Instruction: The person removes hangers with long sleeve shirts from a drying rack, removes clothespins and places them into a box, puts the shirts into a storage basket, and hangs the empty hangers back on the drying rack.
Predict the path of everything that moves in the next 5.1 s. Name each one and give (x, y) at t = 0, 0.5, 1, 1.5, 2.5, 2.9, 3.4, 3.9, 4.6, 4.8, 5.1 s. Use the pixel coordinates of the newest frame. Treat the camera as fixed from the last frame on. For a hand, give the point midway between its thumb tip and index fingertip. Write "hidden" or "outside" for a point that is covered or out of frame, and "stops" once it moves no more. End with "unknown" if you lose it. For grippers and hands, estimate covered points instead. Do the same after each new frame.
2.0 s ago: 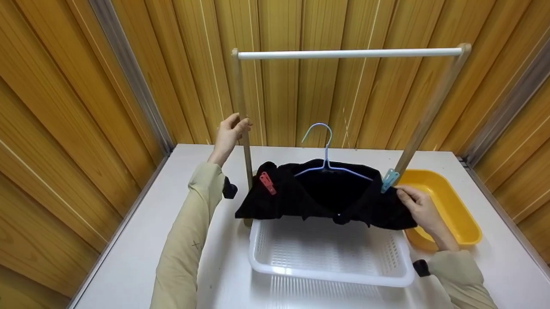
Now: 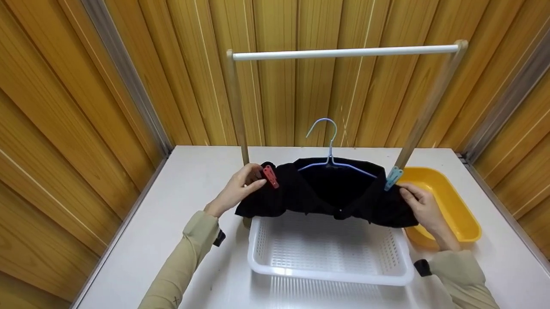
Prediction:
blue wire hanger: (330, 160) (331, 161) (329, 162) (328, 164) (326, 168) stops
light blue clothespin: (393, 178) (392, 178) (392, 179) (390, 181) (386, 188) (386, 189) (385, 189) (389, 187) (395, 182) (399, 179) (410, 175)
left hand: (268, 178) (274, 186) (273, 190) (272, 191) stops
right hand: (403, 191) (403, 192) (402, 192) (400, 193) (399, 184) (395, 188) (397, 187) (405, 182) (411, 176) (415, 174) (424, 169)

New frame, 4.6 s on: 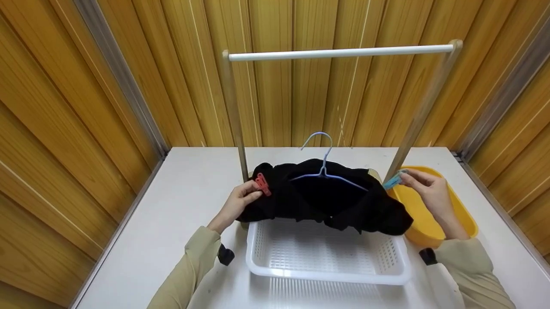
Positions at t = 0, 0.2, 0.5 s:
light blue clothespin: (392, 182) (397, 179) (407, 175)
right hand: (408, 176) (412, 174) (421, 169)

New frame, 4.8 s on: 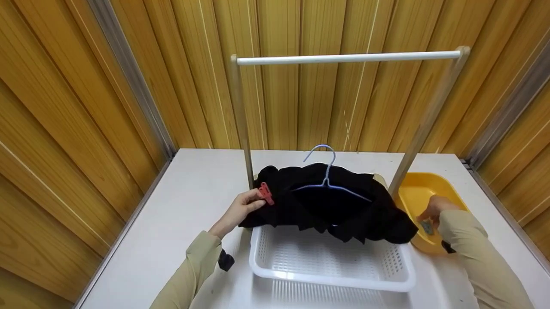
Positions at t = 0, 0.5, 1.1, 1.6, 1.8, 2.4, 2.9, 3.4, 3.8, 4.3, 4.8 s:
black long-sleeve shirt: (327, 204) (327, 204) (327, 204) (327, 204) (327, 204) (326, 204) (326, 204) (324, 205) (321, 210) (334, 190) (336, 194)
blue wire hanger: (327, 183) (327, 182) (328, 182) (327, 182) (327, 182) (327, 182) (328, 182) (326, 181) (329, 171) (329, 181) (329, 181)
right hand: (426, 222) (421, 212) (413, 194) (412, 177) (409, 166) (393, 159) (360, 174) (332, 187) (312, 195) (284, 202) (272, 195)

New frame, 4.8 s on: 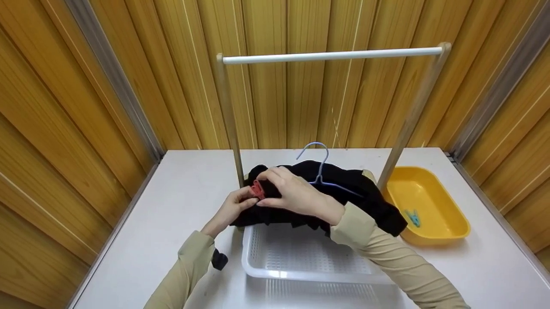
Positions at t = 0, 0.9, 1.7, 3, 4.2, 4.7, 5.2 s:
black long-sleeve shirt: (327, 191) (330, 189) (328, 193) (327, 194) (316, 203) stops
red clothespin: (258, 190) (256, 186) (255, 184) (255, 180) (305, 155) (337, 141) (358, 140)
right hand: (263, 194) (261, 193) (257, 191) (257, 188) (309, 156) (341, 140) (361, 140)

